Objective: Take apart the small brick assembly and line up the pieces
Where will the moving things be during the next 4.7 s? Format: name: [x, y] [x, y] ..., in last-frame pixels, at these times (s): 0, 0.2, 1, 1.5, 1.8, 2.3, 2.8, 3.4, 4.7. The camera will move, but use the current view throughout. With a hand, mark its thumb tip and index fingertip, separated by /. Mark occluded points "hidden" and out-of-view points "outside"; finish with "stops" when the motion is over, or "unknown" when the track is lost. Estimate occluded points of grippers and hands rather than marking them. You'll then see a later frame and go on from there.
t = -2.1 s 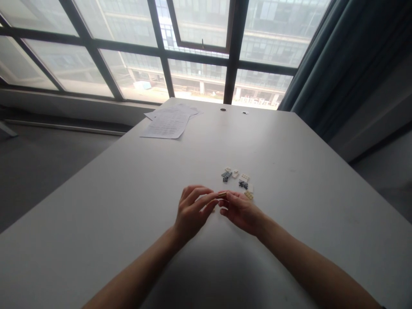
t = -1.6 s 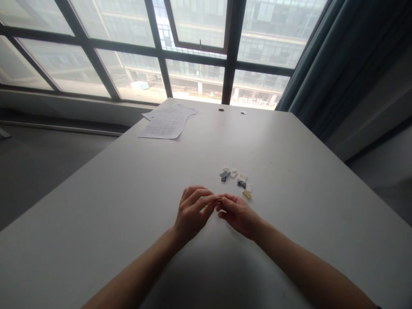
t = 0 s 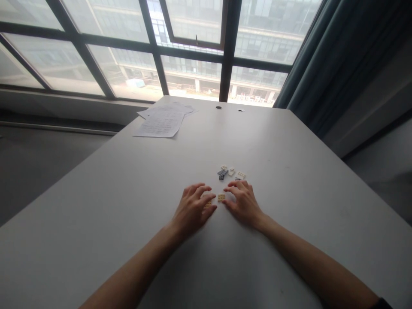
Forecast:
white rectangular tile: [241, 176] [241, 176] [241, 176] [241, 176] [241, 176] [240, 174] [245, 174] [251, 176] [256, 179]
left hand: [214, 205]/[216, 198] [217, 209]/[219, 200] [216, 211]/[219, 206] [216, 211]/[219, 205] [212, 204]/[215, 199] [206, 198]/[209, 193] [206, 198]/[209, 194] [208, 197]/[210, 194] [216, 166]/[217, 164]
right hand: [223, 201]/[223, 192] [225, 202]/[224, 195] [223, 205]/[222, 201] [222, 205]/[222, 202] [231, 195]/[229, 187] [248, 177]/[237, 173] [248, 178]/[242, 173] [252, 176]/[248, 175] [255, 180]/[255, 178]

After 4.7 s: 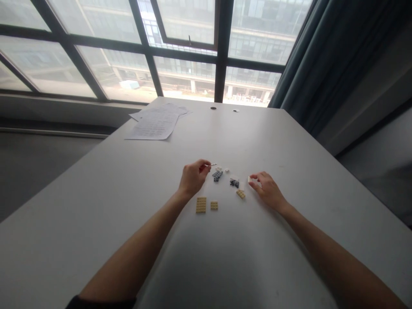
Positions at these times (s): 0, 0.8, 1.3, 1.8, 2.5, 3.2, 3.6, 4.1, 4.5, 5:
white rectangular tile: [252, 179] [247, 184] [246, 185] [256, 181] [251, 178] [224, 224] [221, 224] [219, 222] [218, 219] [217, 218]
white rectangular tile: [242, 185] [242, 185] [242, 185] [237, 181] [228, 175] [213, 226] [215, 225] [215, 223] [213, 219] [214, 219]
small white piece: [213, 165] [203, 186] [192, 188] stops
left hand: [211, 168]/[212, 166] [201, 186]/[201, 183] [222, 180]/[228, 180] [243, 178]/[239, 172] [226, 172]/[223, 173] [216, 230]/[214, 224] [211, 248]/[217, 232] [211, 247]/[217, 231] [210, 243]/[216, 227] [208, 243]/[216, 227]
right hand: [251, 181]/[251, 179] [246, 189]/[242, 183] [244, 189]/[242, 184] [255, 182]/[254, 177] [256, 178]/[248, 178] [227, 230]/[222, 218] [227, 235]/[220, 228] [226, 234]/[218, 227] stops

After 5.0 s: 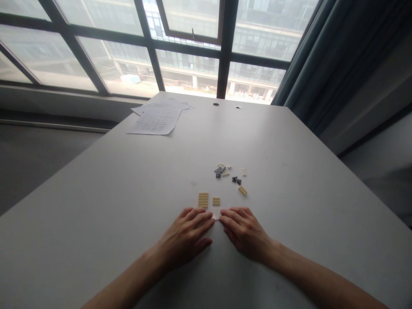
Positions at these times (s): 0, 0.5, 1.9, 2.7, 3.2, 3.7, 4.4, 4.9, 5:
long tan brick: [242, 191] [242, 191] [242, 191] [242, 191] [242, 191] [242, 189] [240, 186] [245, 183] [246, 183]
left hand: [209, 237]/[216, 222] [210, 237]/[217, 222] [210, 237]/[217, 222] [209, 236]/[217, 222] [207, 232]/[213, 217] [210, 183]/[211, 178] [216, 178]/[214, 176] [212, 176]/[213, 175] [210, 175]/[213, 173]
right hand: [226, 228]/[219, 220] [226, 228]/[219, 220] [226, 228]/[219, 221] [226, 228]/[218, 221] [230, 227]/[223, 217] [246, 192]/[241, 183] [241, 189]/[241, 185] [245, 187]/[245, 181] [248, 186]/[246, 179]

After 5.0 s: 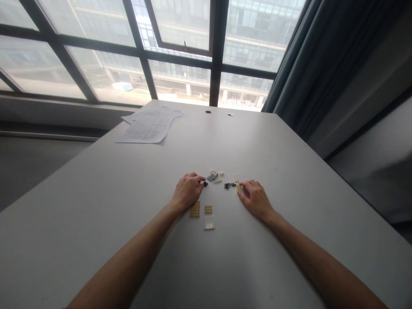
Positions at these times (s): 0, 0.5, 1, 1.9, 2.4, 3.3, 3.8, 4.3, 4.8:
black square brick: [205, 185] [204, 182] [196, 183] [195, 185] [197, 186] stops
narrow gray plate: [214, 178] [214, 178] [214, 178] [214, 178] [214, 178] [220, 174] [226, 177] [222, 187] [222, 189]
left hand: [204, 182]/[206, 181] [204, 184]/[207, 182] [199, 184]/[198, 181] [195, 187]/[197, 184] stops
right hand: [241, 192]/[239, 185] [238, 189]/[237, 183] [230, 186]/[228, 183] [238, 184]/[235, 183] [231, 180]/[233, 182] [219, 176]/[217, 173] [228, 175]/[223, 175] [223, 193]/[220, 185] [224, 194]/[221, 184]

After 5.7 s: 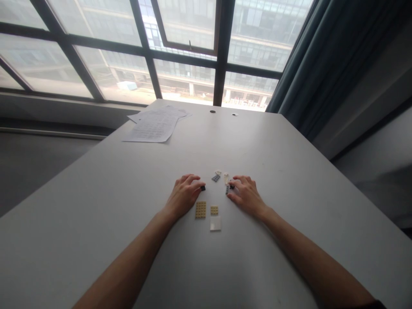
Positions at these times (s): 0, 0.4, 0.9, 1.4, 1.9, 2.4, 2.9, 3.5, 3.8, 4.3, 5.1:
long tan brick: hidden hidden hidden [246, 190] [241, 187] [241, 187] [247, 192] [246, 192] [249, 191] [244, 199] [198, 188]
black square brick: [203, 188] [203, 188] [204, 187] [212, 186] stops
left hand: [200, 189]/[205, 186] [200, 189]/[205, 185] [201, 188]/[206, 186] [209, 186]/[215, 185] [199, 181]/[201, 179] [196, 181]/[198, 180] [207, 184]/[208, 178] [232, 192]/[232, 182] [244, 185]/[244, 175] [244, 207]/[246, 202] [198, 194]/[194, 188]
right hand: [229, 194]/[229, 184] [236, 191]/[233, 184] [243, 188]/[240, 184] [248, 195]/[245, 186] [244, 191]/[240, 183] [242, 192]/[240, 184] [248, 196]/[248, 190] [247, 196]/[248, 189] [250, 195]/[250, 187] [243, 205]/[244, 196] [231, 195]/[228, 184]

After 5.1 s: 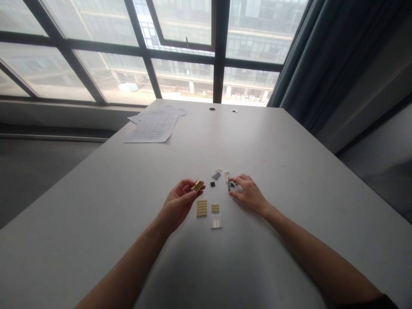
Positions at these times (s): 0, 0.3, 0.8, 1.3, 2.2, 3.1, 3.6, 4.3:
long tan brick: [198, 186] [207, 195] [227, 207] stops
narrow gray plate: [229, 185] [230, 186] [234, 207] [243, 193] [231, 207] stops
left hand: [197, 193]/[194, 187] [211, 202]/[206, 193] [227, 209]/[231, 203] [227, 211]/[230, 202] [228, 211]/[229, 204] [207, 184]/[213, 179] [219, 180]/[214, 175] [217, 180]/[223, 177]
right hand: [232, 192]/[229, 181] [231, 192]/[229, 185] [237, 211]/[233, 202] [245, 193]/[238, 191] [232, 211]/[229, 201] [240, 199]/[238, 192] stops

